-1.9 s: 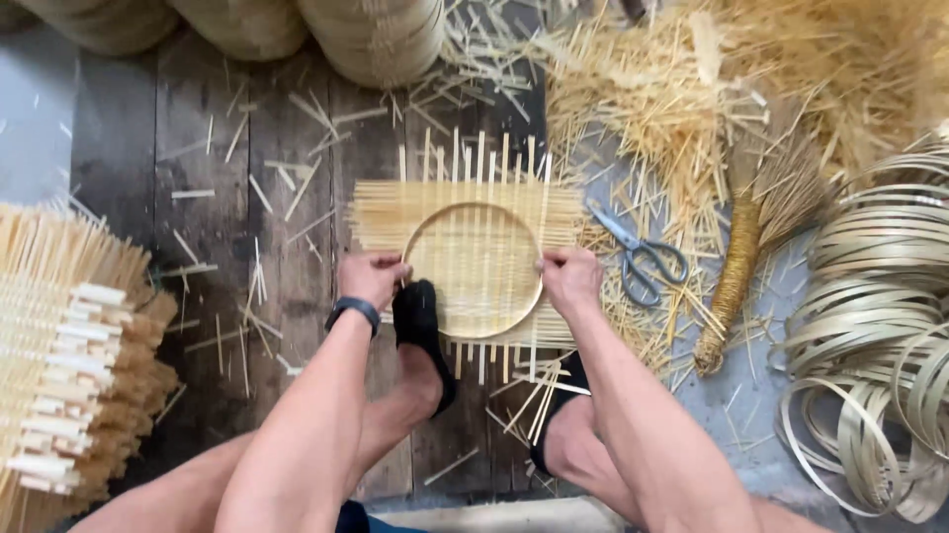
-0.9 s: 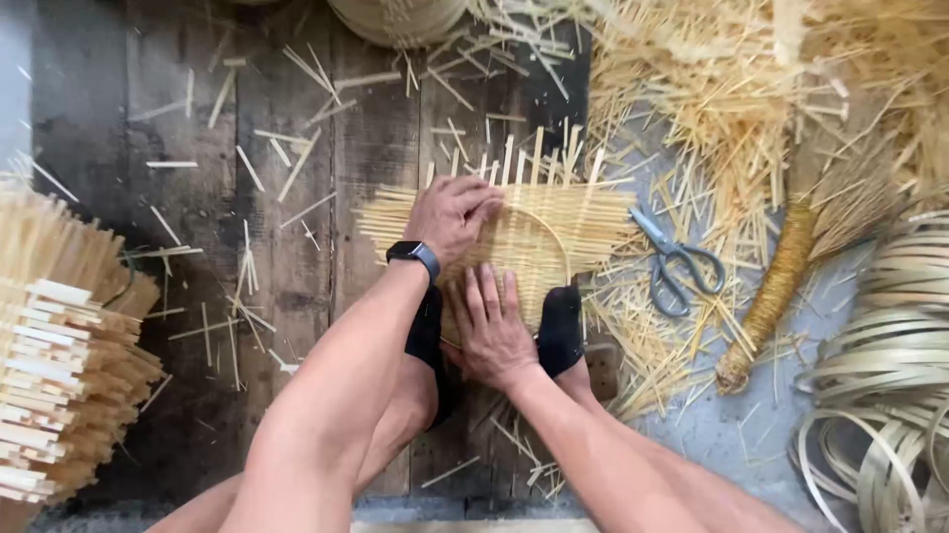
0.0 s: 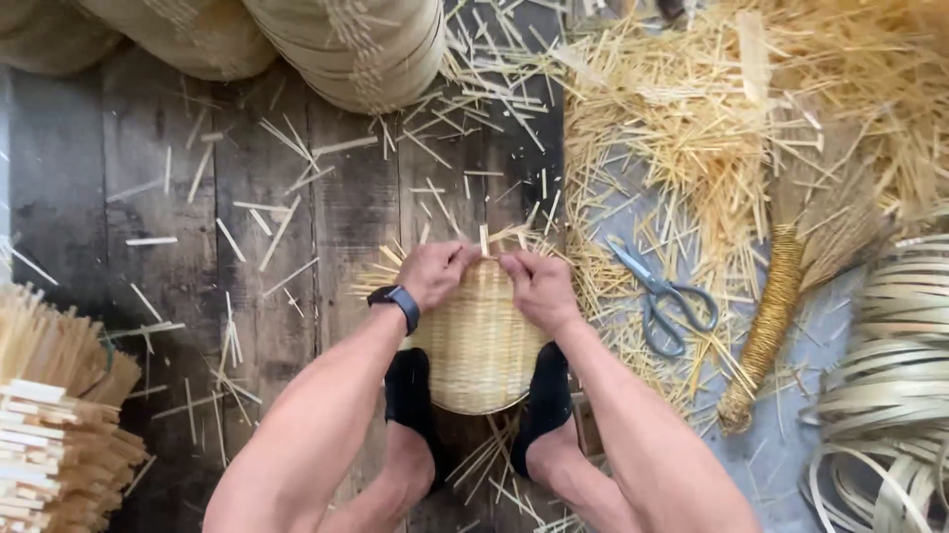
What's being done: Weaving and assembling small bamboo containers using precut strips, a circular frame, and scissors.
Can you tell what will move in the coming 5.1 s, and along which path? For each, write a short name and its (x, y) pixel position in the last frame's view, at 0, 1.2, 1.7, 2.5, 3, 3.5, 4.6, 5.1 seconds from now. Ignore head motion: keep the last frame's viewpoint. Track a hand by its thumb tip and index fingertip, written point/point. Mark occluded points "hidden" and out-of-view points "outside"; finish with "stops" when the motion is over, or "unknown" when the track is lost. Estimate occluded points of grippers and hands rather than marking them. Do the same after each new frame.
woven bamboo mat: (477, 329) (466, 323) (490, 320) (503, 335) (492, 333) stops
blue-handled scissors: (661, 296) (639, 287) (637, 379) (567, 306) (590, 323) (593, 328) (568, 311) (595, 320)
round wooden mold with knob: hidden (466, 316) (495, 319) (511, 333) (502, 344) (495, 345) (502, 341) (495, 345)
left hand: (474, 242)/(474, 251) (477, 338)/(428, 291) (516, 363)/(519, 293) (522, 373)/(513, 299) (525, 378)/(517, 304) (529, 372)/(499, 300) (519, 381)/(505, 303) (497, 389)/(520, 311)
right hand: (504, 253)/(509, 256) (645, 326)/(669, 297) (617, 374)/(635, 365) (599, 320)/(614, 318) (607, 330)/(621, 327) (605, 330)/(614, 321) (588, 319)/(600, 310) (594, 338)/(619, 312)

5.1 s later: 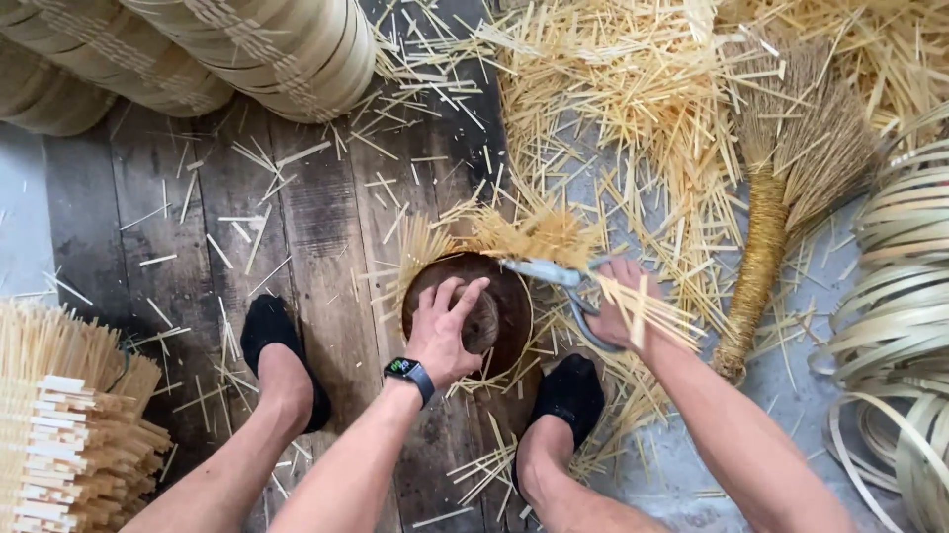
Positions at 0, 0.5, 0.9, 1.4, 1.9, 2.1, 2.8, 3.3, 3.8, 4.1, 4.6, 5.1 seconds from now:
woven bamboo mat: (466, 308) (465, 314) (462, 316) (465, 316) (469, 319) (464, 318) (466, 320) (475, 321) (480, 323) (470, 321) (478, 317) (469, 298)
blue-handled scissors: (572, 284) (568, 284) (557, 275) (555, 276) (554, 276) (558, 284) (679, 240) (651, 264) stops
round wooden mold with knob: (469, 315) (466, 314) (463, 314) (468, 316) (472, 317) (467, 317) (474, 323) (474, 323) (474, 323) (471, 323) (476, 310) (471, 296)
left hand: (472, 357)/(484, 279) (486, 358)/(490, 276) (483, 350)/(481, 277) (482, 353)/(490, 286) (488, 356)/(487, 283) (476, 361)/(490, 292) (432, 275)/(403, 254) (469, 242)/(459, 246) (497, 261)/(489, 257) (408, 281)/(404, 286) (416, 316)/(415, 313) (435, 342)/(436, 340)
right hand: (580, 305)/(603, 276) (590, 272)/(588, 286) (597, 286)/(595, 272) (586, 289)/(592, 272) (577, 293)/(580, 263) (583, 306)/(589, 282) (648, 265)/(678, 272) (536, 307)/(538, 299) (534, 309)/(541, 314) (532, 326)/(538, 322) (539, 328)/(535, 327) (523, 337)/(534, 330)

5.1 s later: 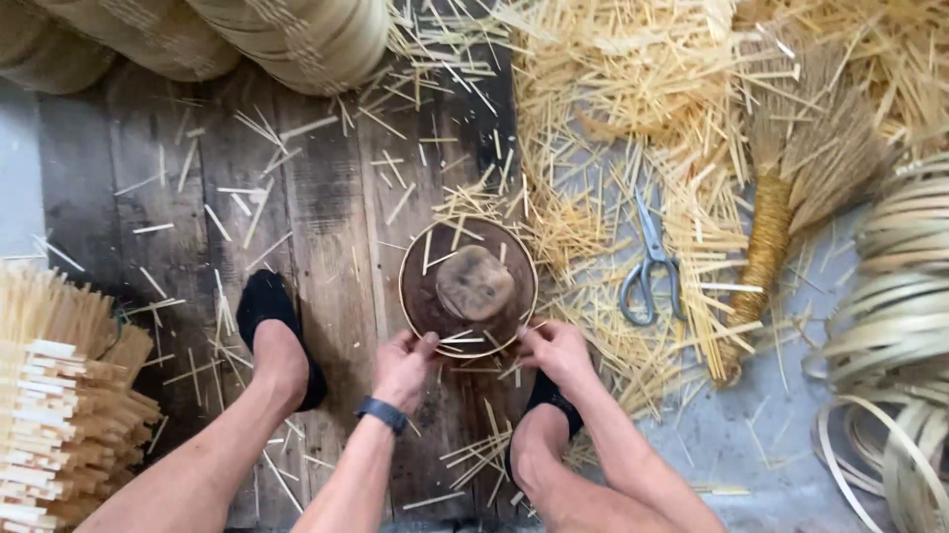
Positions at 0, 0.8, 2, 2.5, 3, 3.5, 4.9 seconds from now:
woven bamboo mat: (467, 289) (437, 290) outside outside outside stops
bamboo ring frame: (467, 289) (437, 290) outside outside outside stops
round wooden mold with knob: (470, 286) (600, 305) (596, 319) (563, 331) (490, 272) (529, 265) hidden
woven bamboo mat: hidden hidden outside outside outside outside (438, 295)
left hand: (431, 332)/(432, 330) (403, 247)/(395, 239) outside outside (408, 336)/(437, 303) (185, 371)/(185, 336) (458, 393)/(488, 382)
right hand: (520, 329)/(530, 324) (631, 336)/(612, 292) (632, 344)/(631, 305) (600, 350)/(600, 303) (531, 277)/(504, 279) (588, 269)/(597, 265) (587, 288)/(547, 281)

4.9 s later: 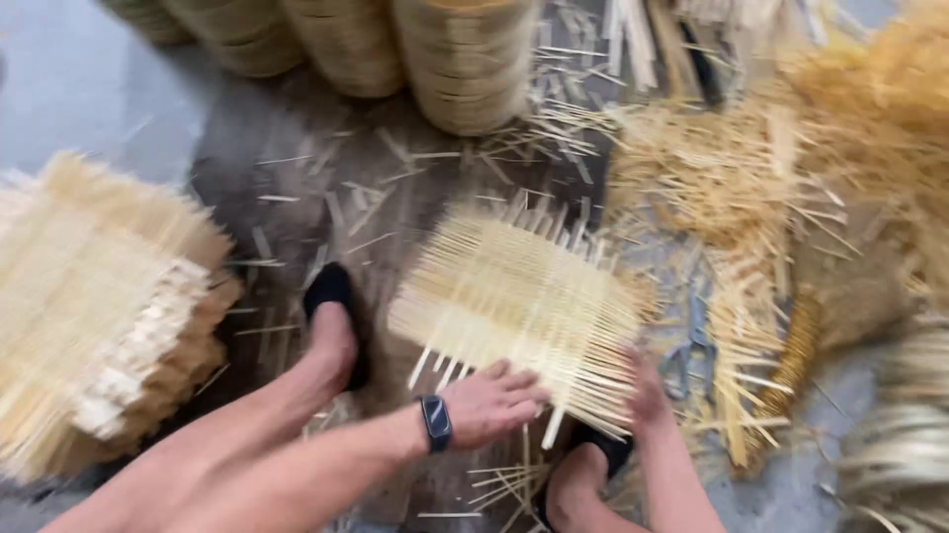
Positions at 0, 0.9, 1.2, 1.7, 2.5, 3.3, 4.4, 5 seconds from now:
woven bamboo mat: (516, 314) (508, 304) (505, 305) (497, 288) (502, 298) (533, 308) stops
bamboo ring frame: hidden hidden hidden hidden outside (752, 385) (571, 345) (528, 316)
left hand: (505, 406)/(535, 402) (477, 336)/(451, 290) (492, 364)/(517, 308) (493, 386)/(521, 329) (491, 381)/(525, 324) (652, 326)/(661, 306) (514, 253)/(516, 275) (463, 282)/(461, 276)
right hand: (631, 344)/(592, 332) (551, 353)/(573, 329) (559, 349)/(578, 325) (744, 393)/(787, 385) outside (833, 342)/(852, 310) (680, 305)/(649, 326) (595, 319)/(599, 296)

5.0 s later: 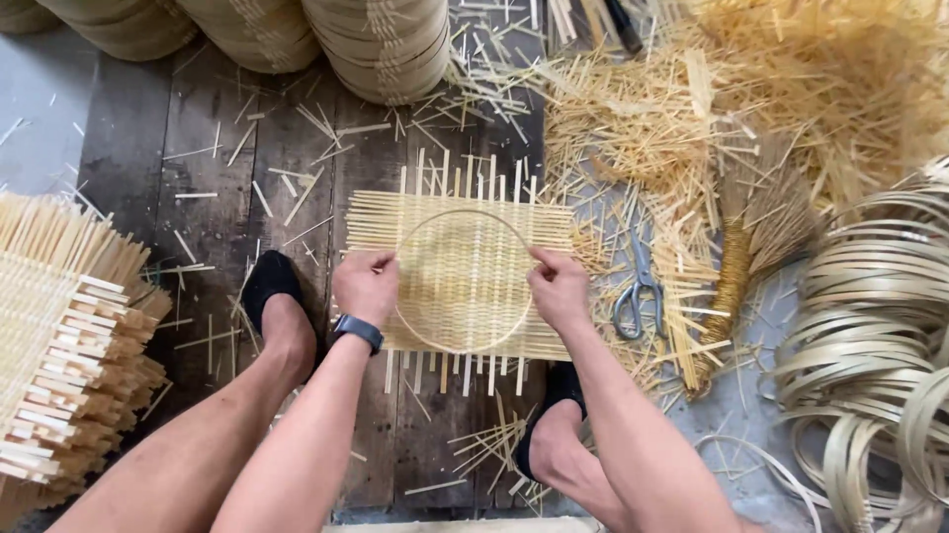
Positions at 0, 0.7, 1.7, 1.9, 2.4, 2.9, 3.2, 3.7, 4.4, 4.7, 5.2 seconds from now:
blue-handled scissors: (641, 287) (641, 287) (641, 287) (641, 287) (641, 287) (641, 287) (641, 287) (639, 294) (634, 329) (651, 308) (637, 296)
round wooden mold with knob: hidden hidden hidden hidden hidden hidden hidden (473, 257) (500, 265) (503, 269) (496, 280)
woven bamboo mat: (463, 275) (463, 275) (452, 273) (465, 249) (473, 248) (466, 280) (466, 291) (492, 263) (525, 253) (523, 260) (514, 266)
bamboo ring frame: (464, 281) (461, 284) (460, 297) (472, 286) (474, 282) (465, 302) (462, 310) hidden hidden hidden hidden
left hand: (391, 257)/(389, 251) (391, 277)/(385, 273) (414, 261)/(408, 251) (466, 229)/(469, 217) (459, 229)/(461, 227) (458, 230)/(453, 245) (456, 235)/(455, 238) (454, 315)/(474, 302) (508, 294)/(515, 241) (515, 322)/(524, 255) (494, 317)/(515, 264)
right hand: (530, 275)/(531, 251) (525, 268)/(529, 261) (484, 294)/(495, 273) (425, 352)/(434, 294) (427, 345)/(428, 302) (486, 234)/(492, 247) (510, 219)/(499, 224) (641, 332)/(649, 322) (610, 347)/(623, 352) (620, 322)/(622, 323) (588, 312)/(585, 308)

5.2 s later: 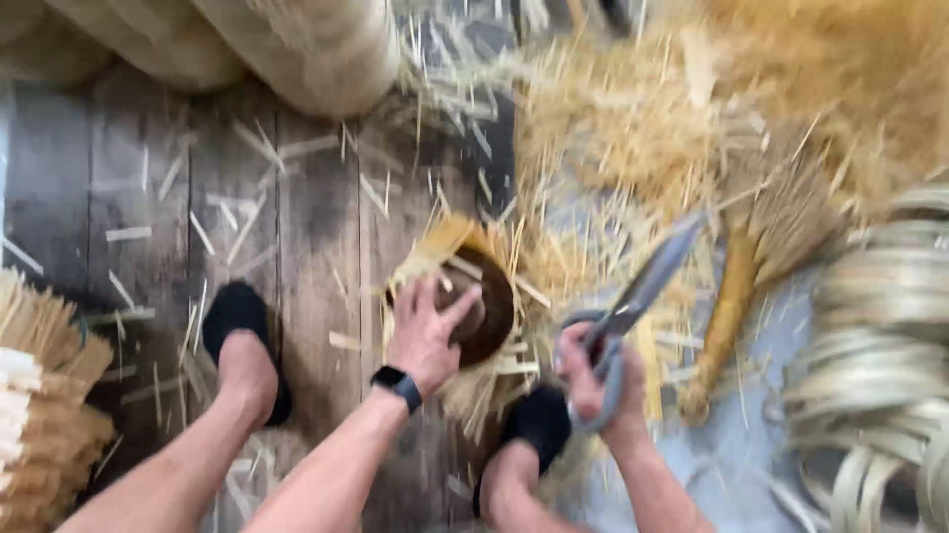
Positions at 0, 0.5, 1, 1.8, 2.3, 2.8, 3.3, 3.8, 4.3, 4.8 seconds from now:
blue-handled scissors: (615, 326) (630, 321) (576, 339) (561, 330) (564, 304) (567, 310) (594, 304) (551, 299) (551, 306) (542, 308)
round wooden mold with knob: (460, 305) (455, 315) (453, 322) (466, 307) (477, 318) (462, 308) (477, 311) (471, 337) (471, 331) (456, 336)
woven bamboo mat: (460, 308) (452, 308) (450, 315) (462, 299) (475, 307) (465, 301) (479, 304) (472, 332) (471, 331) (456, 336)
left hand: (460, 345)/(479, 286) (442, 352)/(489, 314) (472, 351)/(450, 282) (497, 329)/(445, 266) (483, 350)/(485, 282) (472, 353)/(473, 281) (489, 353)/(479, 277) (465, 378)/(498, 304) (483, 367)/(474, 289) (477, 375)/(479, 293)
right hand: (559, 344)/(557, 338) (583, 344)/(583, 357) (545, 350)/(560, 347) (557, 341)/(585, 336) (573, 322)/(584, 306) (589, 317)/(588, 311) (582, 316)/(594, 311) (580, 313)/(587, 303) (567, 313)/(580, 304) (570, 317)/(572, 303)

